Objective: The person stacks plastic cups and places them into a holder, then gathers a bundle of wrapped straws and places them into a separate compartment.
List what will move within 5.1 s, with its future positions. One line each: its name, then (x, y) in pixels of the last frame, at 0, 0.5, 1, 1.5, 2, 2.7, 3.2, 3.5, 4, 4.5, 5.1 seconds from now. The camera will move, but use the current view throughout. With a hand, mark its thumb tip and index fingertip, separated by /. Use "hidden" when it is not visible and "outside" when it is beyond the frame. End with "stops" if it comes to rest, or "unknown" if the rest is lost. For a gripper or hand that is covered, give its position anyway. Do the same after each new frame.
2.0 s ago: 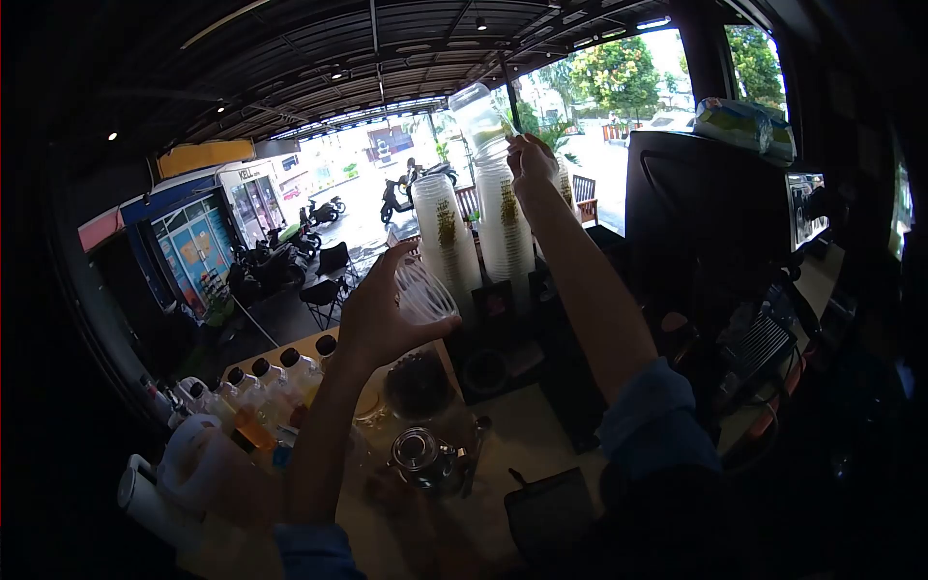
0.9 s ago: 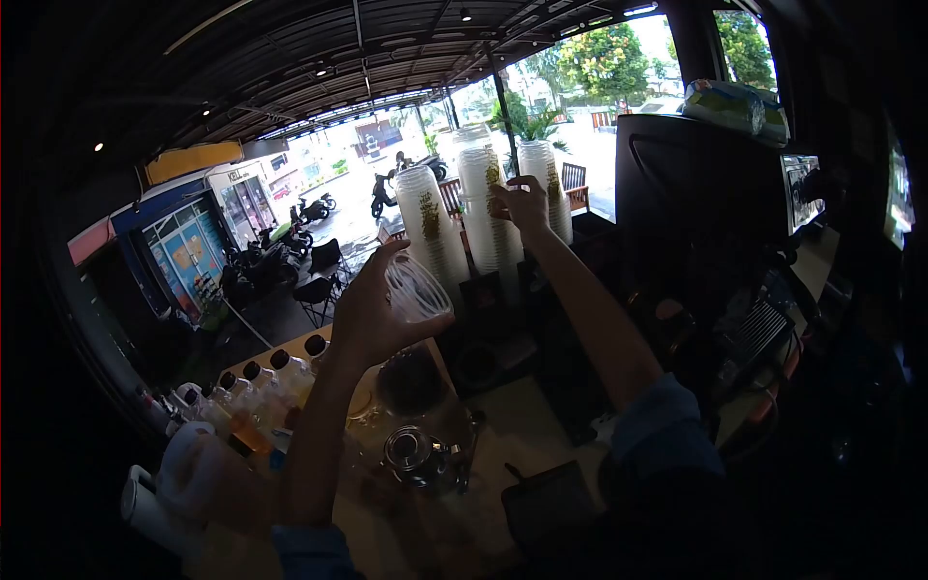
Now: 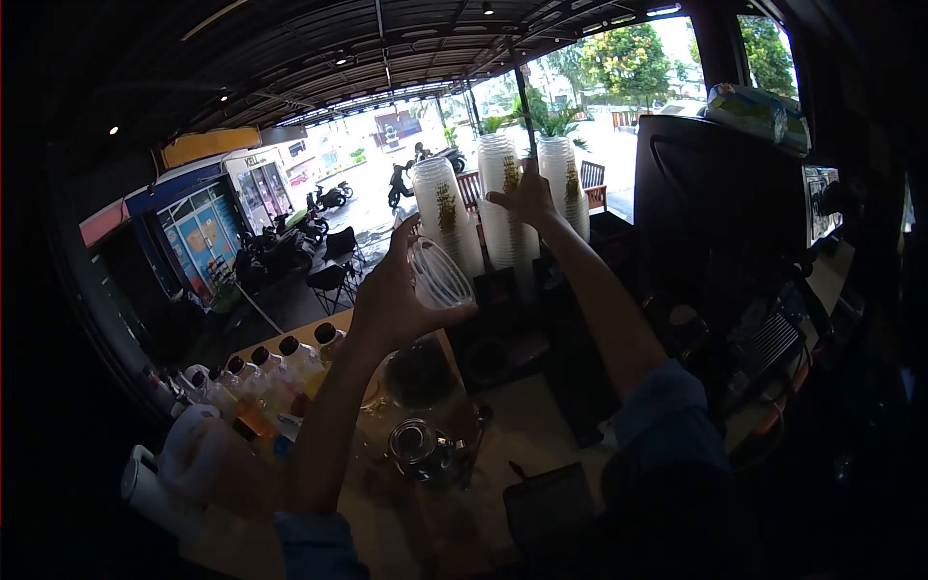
short stack of clear plastic cups: (436, 275) (457, 264) (479, 255) (474, 259) (444, 308) (432, 335) (424, 346) (427, 348) (438, 325) (543, 119) (555, 136)
left hand: (467, 309)/(415, 216) (494, 303)/(427, 192) (476, 300)/(439, 231) (462, 300)/(432, 237) (425, 336)/(397, 291) (424, 365)/(382, 323) (412, 388)/(371, 330) (418, 388)/(375, 328) (424, 340)/(375, 298) (550, 116)/(482, 78) (570, 128)/(541, 101)
right hand: (485, 197)/(520, 161) (463, 237)/(467, 252) (520, 221)/(516, 235) (527, 219)/(524, 234) (505, 288)/(496, 280) (474, 293)/(461, 284) (471, 327)/(457, 287) (467, 328)/(457, 293) (487, 331)/(484, 281) (562, 238)/(587, 203) (559, 266)/(577, 222)

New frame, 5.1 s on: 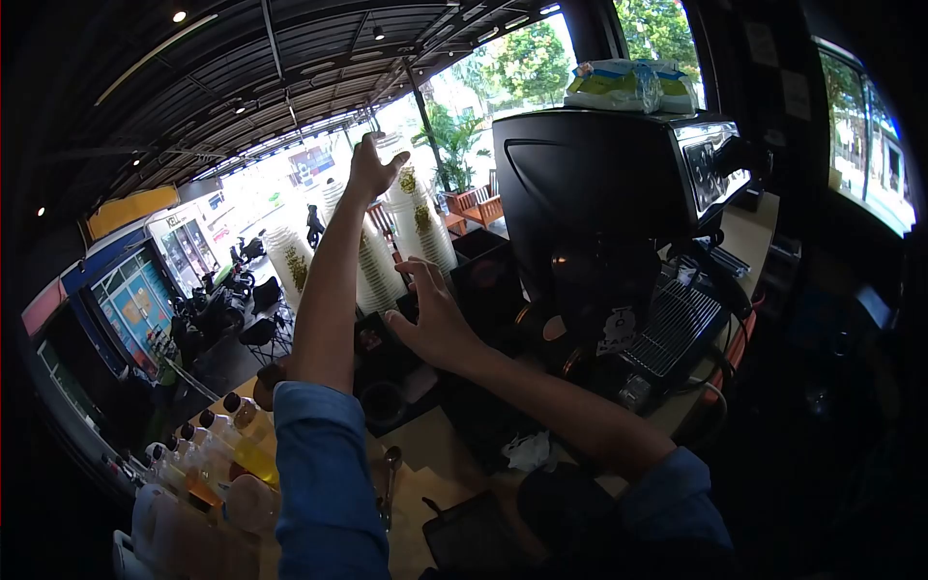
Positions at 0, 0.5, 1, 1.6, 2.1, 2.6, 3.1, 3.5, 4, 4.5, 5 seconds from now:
short stack of clear plastic cups: (397, 168) (404, 192) (407, 201) (407, 201) hidden hidden hidden hidden hidden hidden hidden
bundle of wrapped black straws: hidden hidden hidden hidden hidden hidden hidden (754, 233) (725, 234) (721, 237) (716, 239)
left hand: (409, 156)/(379, 135) (417, 183)/(388, 161) (405, 213)/(397, 173) outside outside (754, 515)/(748, 510) (740, 465)/(733, 470) (774, 262)/(769, 260) (734, 246)/(713, 244) (724, 250)/(714, 247) (718, 245)/(708, 249)
right hand: (392, 312)/(402, 263) (397, 318)/(407, 270) (400, 328)/(411, 280) outside outside outside (798, 464)/(794, 469) (776, 269)/(773, 266) (725, 242)/(713, 241) (724, 239)/(711, 240) (720, 230)/(710, 233)

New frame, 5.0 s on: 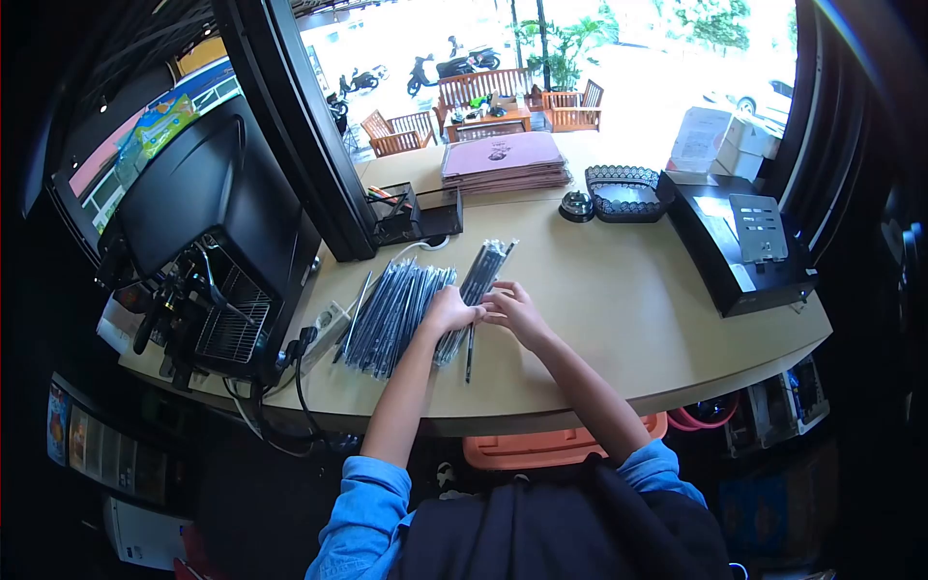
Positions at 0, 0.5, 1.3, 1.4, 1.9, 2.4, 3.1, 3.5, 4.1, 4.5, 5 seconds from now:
bundle of wrapped black straws: (467, 300) (462, 279) (477, 280) (478, 281) (458, 271) (487, 283) (485, 296) (487, 291) (467, 288) (460, 304) (419, 344)
left hand: (478, 313)/(461, 305) (479, 284)/(483, 283) (504, 292)/(506, 284) (504, 293)/(506, 284) (493, 283)/(482, 275) (515, 311)/(504, 283) (517, 312)/(512, 318) (516, 311)/(512, 319) (495, 284)/(493, 261) (465, 262)/(455, 268) (456, 371)/(460, 337)
right hand: (489, 294)/(494, 285) (483, 295)/(483, 278) (507, 268)/(506, 271) (503, 271)/(505, 277) (503, 275)/(497, 276) (501, 285)/(492, 277) (449, 250)/(456, 215) (440, 254)/(434, 204) (495, 358)/(497, 343) (508, 315)/(490, 328) (442, 420)/(446, 412)

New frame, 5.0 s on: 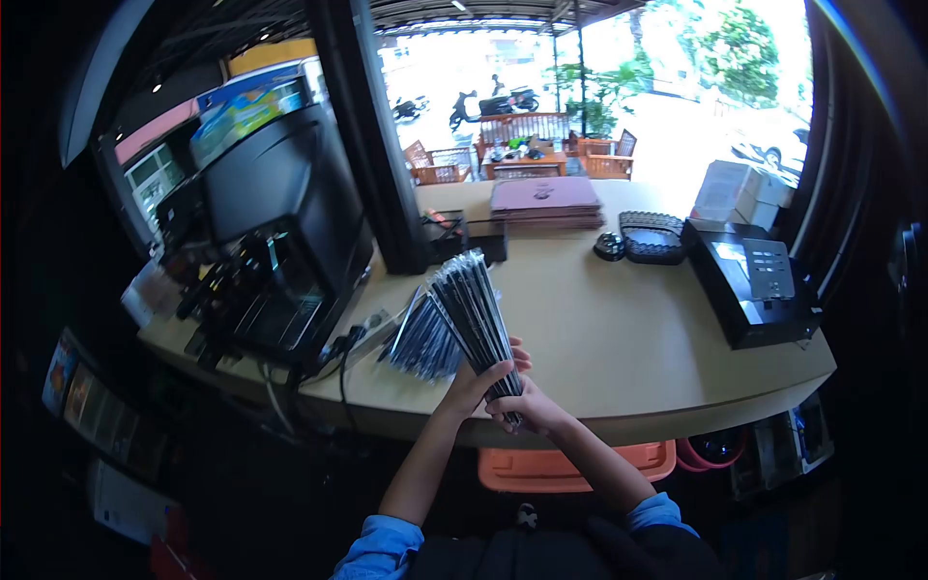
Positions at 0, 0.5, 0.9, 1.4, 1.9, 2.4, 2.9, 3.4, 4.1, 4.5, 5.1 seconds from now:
bundle of wrapped black straws: (483, 335) (193, 549) (176, 579) (117, 478) (103, 409) (119, 335) (174, 227) (222, 178) (264, 190) (260, 193) (230, 199)
left hand: (510, 361)/(511, 338) (259, 533)/(256, 534) (234, 570)/(233, 568) (165, 492)/(170, 493) (138, 426)/(144, 426) (155, 358)/(158, 356) (174, 250)/(184, 240) (210, 222)/(211, 207) (214, 225)/(217, 212) (215, 226)/(217, 212) (203, 231)/(204, 212)
right hand: (490, 407)/(493, 402) (278, 568)/(268, 537) (192, 570)/(189, 560) (133, 476)/(134, 474) (121, 413)/(124, 408) (137, 338)/(141, 332) (183, 211)/(187, 208) (232, 173)/(233, 168) (275, 192)/(286, 191) (272, 192)/(281, 189) (242, 202)/(254, 194)

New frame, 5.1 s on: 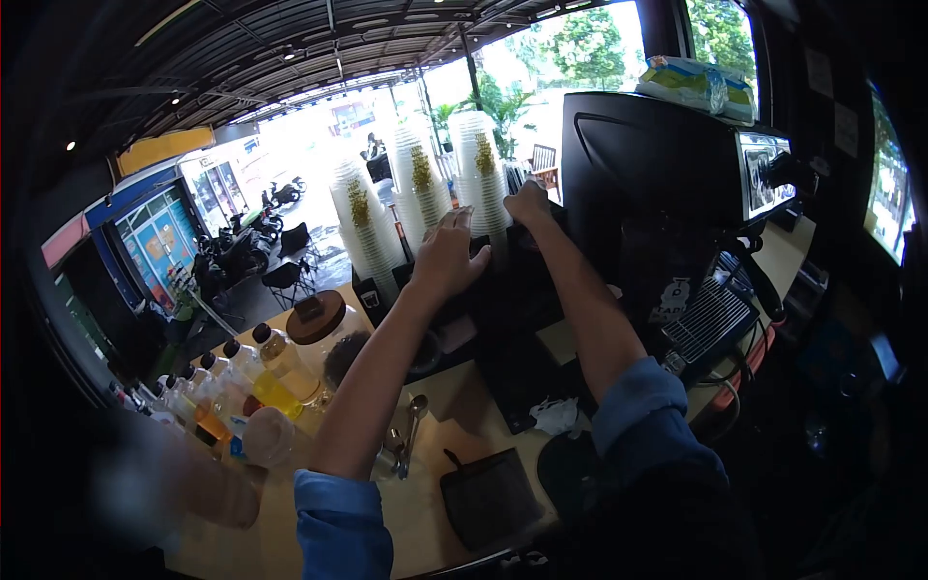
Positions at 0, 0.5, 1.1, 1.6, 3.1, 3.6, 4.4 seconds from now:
bundle of wrapped black straws: (518, 186) (569, 268) hidden hidden hidden hidden hidden
bundle of wrapped black straws: hidden hidden hidden hidden (790, 252) (757, 252) (755, 249)
left hand: (486, 248)/(464, 208) (534, 536)/(523, 491) outside outside (804, 293)/(799, 289) (759, 267)/(743, 256) (753, 268)/(741, 258)
right hand: (506, 202)/(521, 188) (531, 503)/(515, 464) outside unknown

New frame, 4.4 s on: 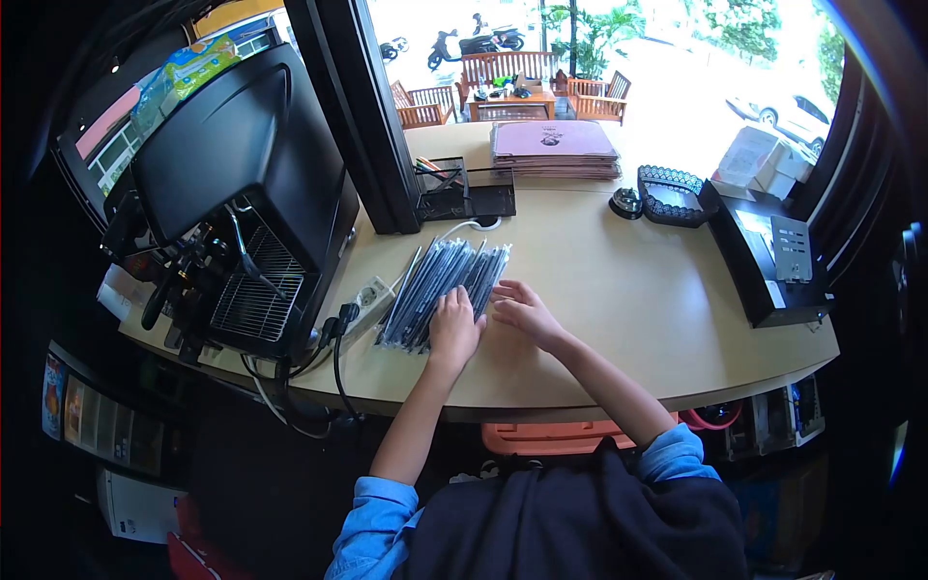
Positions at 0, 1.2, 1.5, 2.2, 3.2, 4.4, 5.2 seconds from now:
bundle of wrapped black straws: (473, 290) (492, 227) (501, 236) (509, 253) (533, 270) (534, 266) (538, 254)
left hand: (485, 318)/(461, 287) (512, 248)/(504, 254) (531, 258)/(522, 262) (537, 275)/(533, 274) (541, 291)/(543, 284) (530, 277)/(535, 273) (535, 277)/(540, 267)
right hand: (499, 301)/(498, 282) (540, 290)/(532, 280) (547, 243)/(549, 223) (534, 192)/(531, 160) (538, 267)/(532, 276) (541, 265)/(533, 266) (541, 258)/(535, 252)

